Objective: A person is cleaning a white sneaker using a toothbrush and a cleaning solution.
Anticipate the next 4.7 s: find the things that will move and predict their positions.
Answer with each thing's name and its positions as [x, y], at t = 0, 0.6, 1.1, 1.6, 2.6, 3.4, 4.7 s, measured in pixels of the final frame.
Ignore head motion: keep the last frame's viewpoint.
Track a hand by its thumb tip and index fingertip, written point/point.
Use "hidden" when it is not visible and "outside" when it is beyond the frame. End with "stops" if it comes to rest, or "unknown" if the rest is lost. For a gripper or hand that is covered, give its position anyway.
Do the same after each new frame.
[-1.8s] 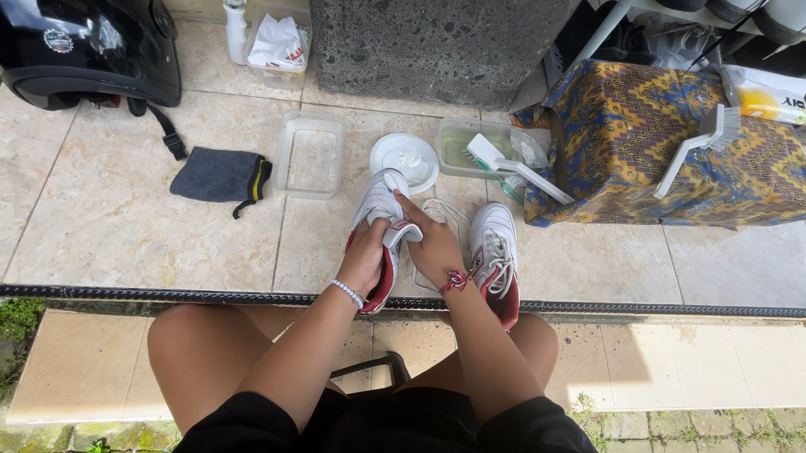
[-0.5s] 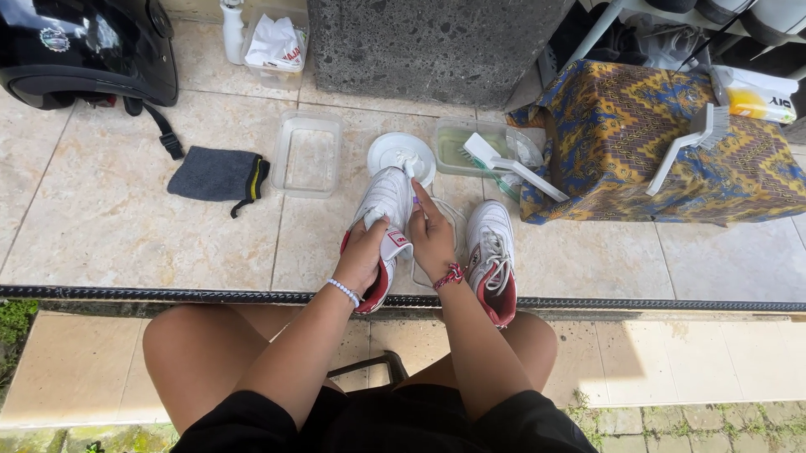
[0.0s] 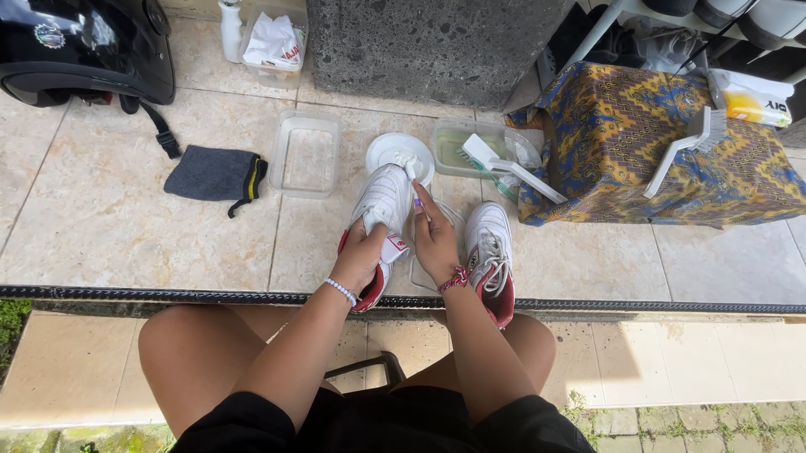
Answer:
white and purple toothbrush: [417, 204] [411, 198] [407, 200] [404, 203] [393, 198] [387, 216] [388, 207]
left hand: [388, 226]/[391, 217] [396, 228]/[402, 222] [389, 226]/[395, 222] [384, 224]/[392, 221] [396, 214]/[404, 221] [391, 217]/[399, 213] [394, 212]/[401, 200]
right hand: [423, 210]/[415, 180] [416, 206]/[406, 173] [414, 211]/[404, 181] [411, 216]/[396, 186] [402, 217]/[387, 190] [400, 234]/[381, 212] [414, 212]/[397, 186]

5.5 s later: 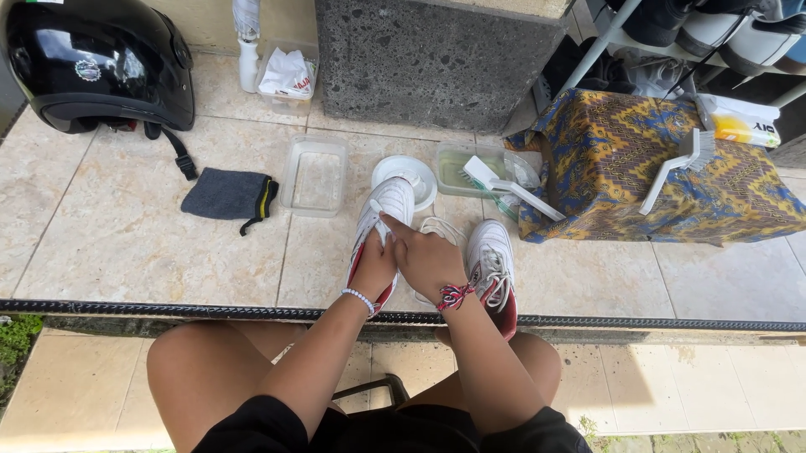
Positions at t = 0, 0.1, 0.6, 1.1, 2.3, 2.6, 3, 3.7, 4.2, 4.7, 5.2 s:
white and purple toothbrush: [387, 224] [397, 214] [404, 210] [408, 205] [392, 218] [408, 204] [408, 225] [405, 222] [415, 211] stops
left hand: [390, 228]/[394, 213] [395, 233]/[402, 217] [399, 231]/[405, 213] [404, 232]/[409, 220] [396, 226]/[402, 218] [398, 231]/[403, 220] [380, 227]/[392, 226] [382, 236]/[393, 231] [395, 249]/[405, 250] stops
right hand: [400, 240]/[384, 220] [409, 230]/[395, 207] [412, 227]/[400, 201] [414, 223]/[402, 194] [409, 223]/[397, 194] [413, 224]/[403, 196] [411, 233]/[399, 207] [407, 232]/[395, 203] [418, 221]/[409, 193] [413, 228]/[404, 198] [417, 223]/[408, 193]

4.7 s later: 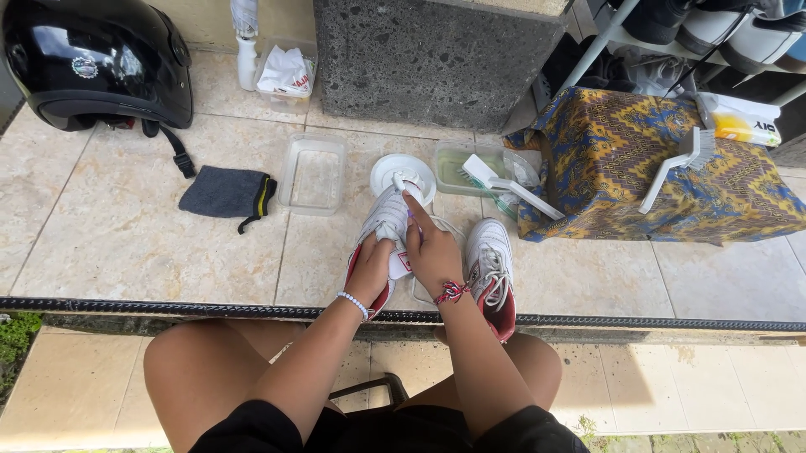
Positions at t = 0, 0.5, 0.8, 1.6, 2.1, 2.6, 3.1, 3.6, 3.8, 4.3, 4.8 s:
white and purple toothbrush: [409, 213] [414, 208] [402, 228] [413, 208] [410, 208] [413, 212] [413, 212] [413, 214] [412, 218] [407, 222] [407, 224]
left hand: [390, 247]/[403, 245] [390, 246]/[400, 244] [382, 227]/[392, 230] [395, 235]/[402, 233] [394, 234]/[402, 233] [395, 237]/[404, 239] [393, 233]/[402, 236] [386, 231]/[391, 235] [387, 227]/[392, 234] [379, 229]/[380, 235] [375, 224]/[376, 227]
right hand: [413, 224]/[404, 194] [417, 219]/[408, 190] [408, 238]/[396, 210] [416, 218]/[406, 190] [415, 218]/[404, 190] [416, 221]/[405, 194] [416, 221]/[407, 193] [416, 223]/[407, 195] [416, 230]/[407, 201] stops

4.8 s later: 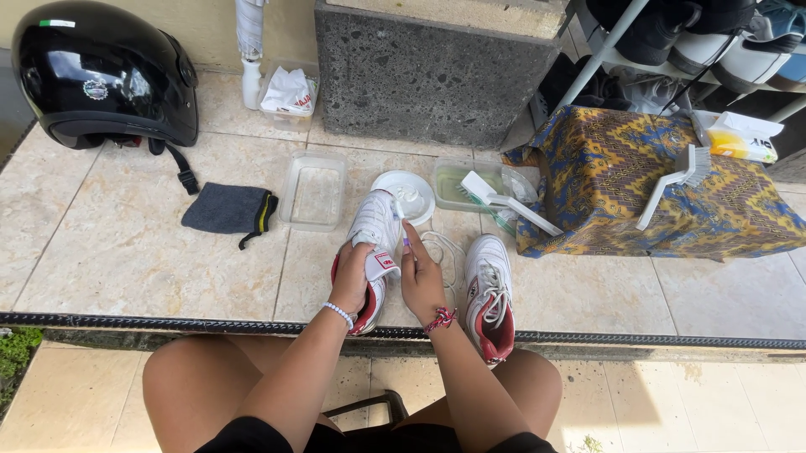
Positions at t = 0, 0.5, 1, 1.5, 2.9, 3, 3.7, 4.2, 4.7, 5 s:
white and purple toothbrush: [405, 243] [413, 241] [412, 243] [404, 243] [402, 253] [404, 241] [407, 248] [401, 249] [403, 236] [389, 273]
right hand: [409, 252]/[403, 223] [416, 253]/[411, 224] [415, 255]/[411, 224] [408, 253]/[399, 224] [405, 269]/[398, 239] [406, 252]/[402, 223] [407, 257]/[406, 228] [400, 260]/[403, 225] [404, 247]/[400, 219] [393, 279]/[384, 252]

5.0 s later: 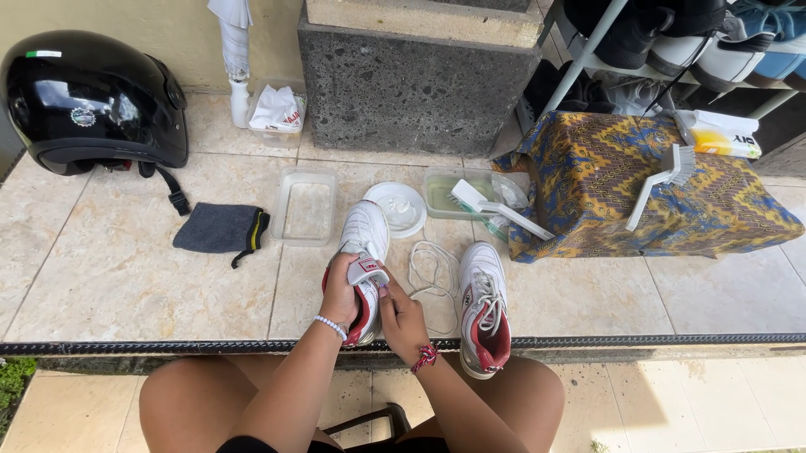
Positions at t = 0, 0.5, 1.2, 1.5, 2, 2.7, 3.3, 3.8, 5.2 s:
white sneaker with red lining: [360, 267] [363, 270] [367, 271] [375, 279] [369, 276] [366, 270] [357, 268] [359, 267] [368, 272]
white and purple toothbrush: [382, 287] [381, 275] [386, 268] [393, 253] [391, 254] [386, 261] [384, 271] [391, 272] [393, 256]
left hand: [365, 252]/[361, 262] [361, 255]/[361, 262] [369, 263]/[373, 274] [375, 270]/[376, 281] [368, 260]/[366, 270] [365, 259]/[366, 268] [354, 258]/[355, 264] [358, 256]/[358, 262] [366, 264]/[371, 267]
right hand: [386, 293]/[376, 267] [391, 289]/[375, 263] [396, 282]/[384, 254] [396, 264]/[387, 237] [395, 265]/[386, 237] [391, 280]/[383, 248] [386, 285]/[381, 256] [393, 284]/[389, 254] [393, 266]/[391, 235]

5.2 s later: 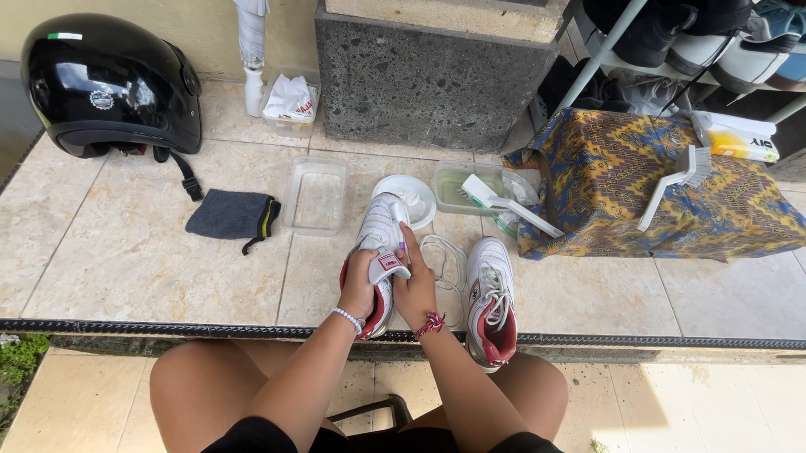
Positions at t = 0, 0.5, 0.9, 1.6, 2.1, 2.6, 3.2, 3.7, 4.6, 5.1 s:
white and purple toothbrush: [402, 245] [406, 239] [404, 269] [407, 244] [403, 239] [407, 254] [386, 266] [392, 261] [411, 239] [404, 248]
left hand: [374, 253]/[378, 256] [371, 253]/[374, 257] [368, 253]/[368, 260] [377, 265]/[382, 266] [377, 252]/[384, 247] [375, 241]/[400, 239] [338, 236]/[383, 227] [366, 237]/[381, 234] [385, 256]/[386, 263] [371, 251]/[376, 255]
right hand: [401, 255]/[400, 224] [406, 250]/[405, 220] [404, 278]/[401, 248] [409, 253]/[404, 223] [405, 248]/[398, 223] [406, 288]/[398, 260] [395, 284]/[386, 255] [399, 279]/[391, 249] [414, 252]/[409, 224] [407, 259]/[404, 232]

